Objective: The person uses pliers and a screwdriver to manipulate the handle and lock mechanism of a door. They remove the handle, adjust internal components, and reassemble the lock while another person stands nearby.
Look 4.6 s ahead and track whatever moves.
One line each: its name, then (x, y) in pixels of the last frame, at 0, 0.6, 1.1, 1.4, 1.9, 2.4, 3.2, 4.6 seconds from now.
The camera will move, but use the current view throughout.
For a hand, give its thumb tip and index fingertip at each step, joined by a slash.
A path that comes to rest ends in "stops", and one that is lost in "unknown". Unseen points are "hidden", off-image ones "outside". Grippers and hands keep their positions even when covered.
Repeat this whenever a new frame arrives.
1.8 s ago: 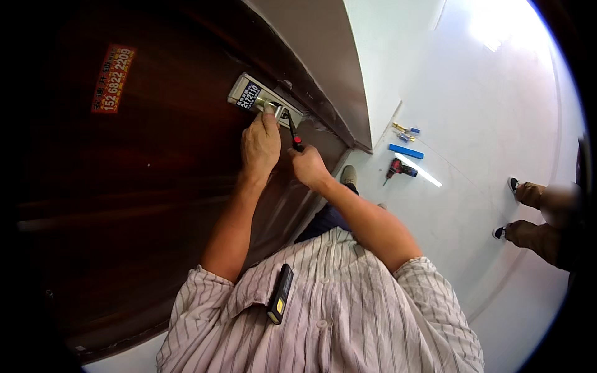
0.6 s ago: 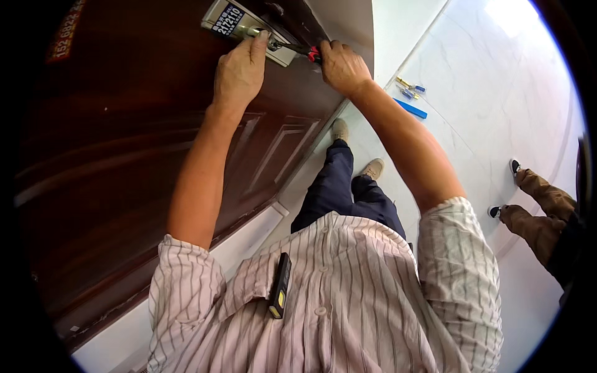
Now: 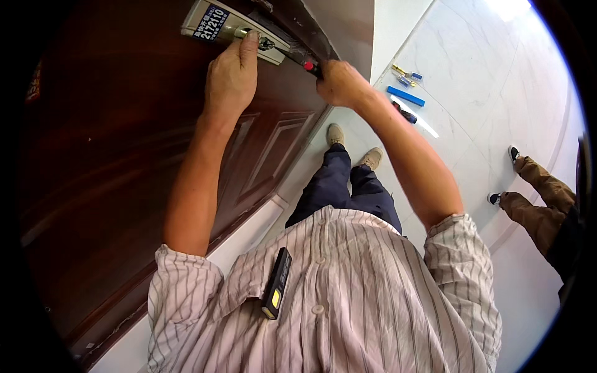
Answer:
red and black pliers: (306, 64) (284, 82) (291, 70) (267, 88) (272, 83) hidden hidden hidden
left hand: (254, 34)/(254, 53) (256, 36)/(255, 59) (255, 38)/(255, 61) (256, 39)/(256, 62) (253, 38)/(257, 59) (260, 36)/(268, 54) (274, 183)/(274, 177) (303, 86)/(322, 75)
right hand: (319, 84)/(323, 77) (284, 94)/(285, 103) (289, 78)/(292, 93) (259, 94)/(259, 100) (264, 90)/(270, 92) (267, 86)/(265, 89) (268, 65)/(266, 87) (297, 90)/(305, 76)

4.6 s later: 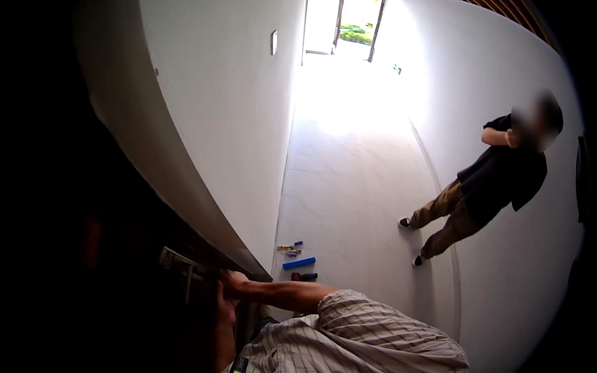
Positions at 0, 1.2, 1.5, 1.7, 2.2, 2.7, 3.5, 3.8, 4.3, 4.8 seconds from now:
red and black pliers: hidden hidden hidden hidden hidden hidden hidden (237, 262) (238, 268) (239, 274)
left hand: (220, 285)/(227, 276) (216, 279)/(215, 289) (216, 278)/(222, 279) (217, 276)/(226, 277) (220, 279)/(225, 275) (226, 271)/(231, 260) (233, 259)/(243, 257) (223, 254)/(232, 254) (207, 272)/(194, 279) (202, 259)/(202, 262)
right hand: (217, 289)/(218, 280) (217, 299)/(212, 290) (219, 291)/(221, 289) (222, 293)/(226, 295) (219, 287)/(225, 283) (227, 272)/(227, 262) (233, 253)/(232, 268) (230, 245)/(220, 256) (218, 265)/(221, 272) (223, 274)/(218, 268)

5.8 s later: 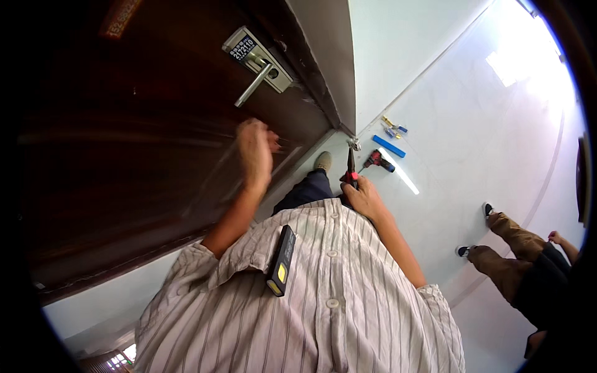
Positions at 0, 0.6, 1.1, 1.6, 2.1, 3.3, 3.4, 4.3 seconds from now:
red and black pliers: (352, 173) (340, 203) (355, 207) (363, 213) (353, 202) (373, 206) (374, 207) (395, 260)
small metal lock piece: (354, 144) (329, 182) (337, 187) (343, 190) (327, 187) (348, 194) (347, 194) (355, 157)
left hand: (266, 121)/(270, 121) (335, 184)/(336, 178) (346, 183)/(346, 176) (355, 186)/(354, 178) (348, 177)/(337, 184) (349, 190)/(354, 184) (345, 192)/(354, 185) (345, 156)/(342, 166)
right hand: (345, 185)/(348, 180) (341, 215)/(341, 207) (361, 219)/(367, 219) (370, 224)/(369, 232) (365, 215)/(369, 209) (377, 215)/(392, 218) (377, 218)/(394, 222) (391, 262)/(392, 274)

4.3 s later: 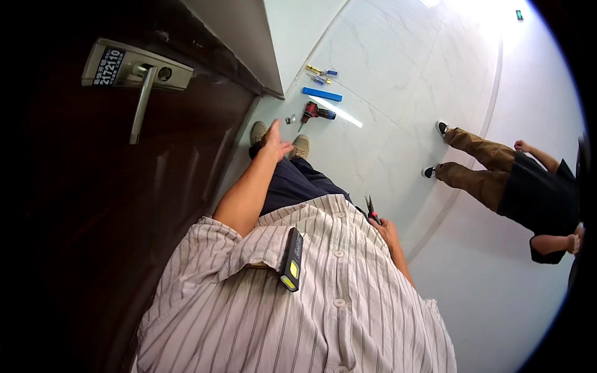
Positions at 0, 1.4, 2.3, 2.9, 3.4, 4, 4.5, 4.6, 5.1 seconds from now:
red and black pliers: (373, 214) (383, 206) (382, 201) (323, 223) (357, 207) (390, 191) (382, 180) (385, 179) (356, 153)
small metal lock piece: (290, 119) (302, 100) stops
left hand: (281, 126)/(281, 136) (244, 182)/(246, 180) (261, 201)/(257, 198) (258, 239)/(258, 229) (279, 228)/(282, 223) (312, 305)/(315, 303) (319, 278)/(313, 277) (299, 272)/(298, 269) (327, 211)/(305, 205)
right hand: (371, 219)/(375, 229) (382, 213)/(388, 218) (387, 209)/(377, 208) (328, 226)/(328, 226) (366, 212)/(375, 217) (393, 189)/(398, 191) (383, 181)/(388, 187) (385, 182)/(390, 183) (355, 161)/(360, 161)

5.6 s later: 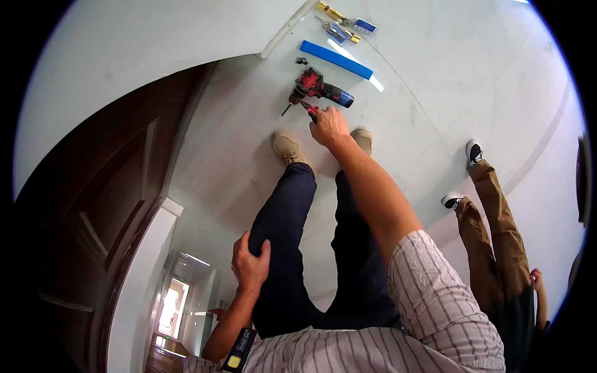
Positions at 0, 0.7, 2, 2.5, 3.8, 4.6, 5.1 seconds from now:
red and black pliers: (312, 111) (277, 74) stops
blue plastic case body: (320, 53) (315, 52) (308, 251) (277, 219) (393, 339) (245, 158) (305, 116)
blue plastic case cap: (356, 68) (342, 63) (374, 300) (360, 85) (334, 44) stops
long steel rod: hidden hidden hidden hidden (411, 220) (388, 165) (377, 143)
short steel socket tool: hidden hidden hidden (344, 211) (374, 160) (269, 90) (269, 90)
left hand: (267, 242)/(249, 232) (251, 225)/(235, 214) (259, 184)/(283, 196) (200, 189)/(229, 190) outside/(352, 347) (194, 160)/(210, 158) (279, 111)/(279, 123)
right hand: (314, 124)/(319, 119) (352, 75)/(354, 68) (392, 330)/(386, 306) (378, 123)/(385, 101) (402, 166)/(394, 171) (410, 181)/(405, 184) (400, 169)/(390, 167)

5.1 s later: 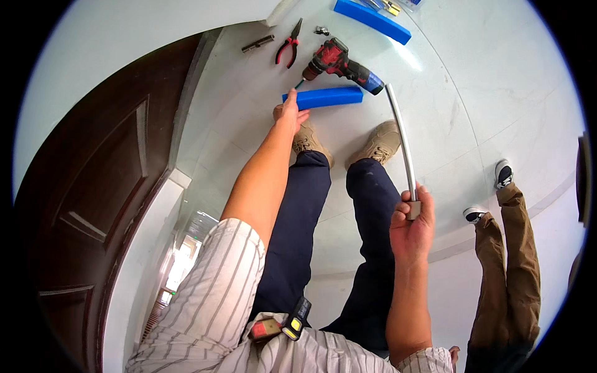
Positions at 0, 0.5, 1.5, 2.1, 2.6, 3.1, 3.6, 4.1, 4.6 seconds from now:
long steel rod: (404, 149) (425, 139) (358, 335) outside outside hidden hidden hidden outside
short steel socket tool: (257, 44) (249, 28) (247, 354) outside (148, 360) (98, 303) (82, 318) hidden hidden
left hand: (293, 89)/(294, 103) (253, 38)/(252, 33) outside outside (128, 355)/(147, 370) (88, 303)/(98, 314) (80, 311)/(83, 312) (127, 369)/outside outside
right hand: (426, 189)/(415, 183) (451, 187)/(435, 178) (371, 356)/(362, 359) outside outside outside unknown

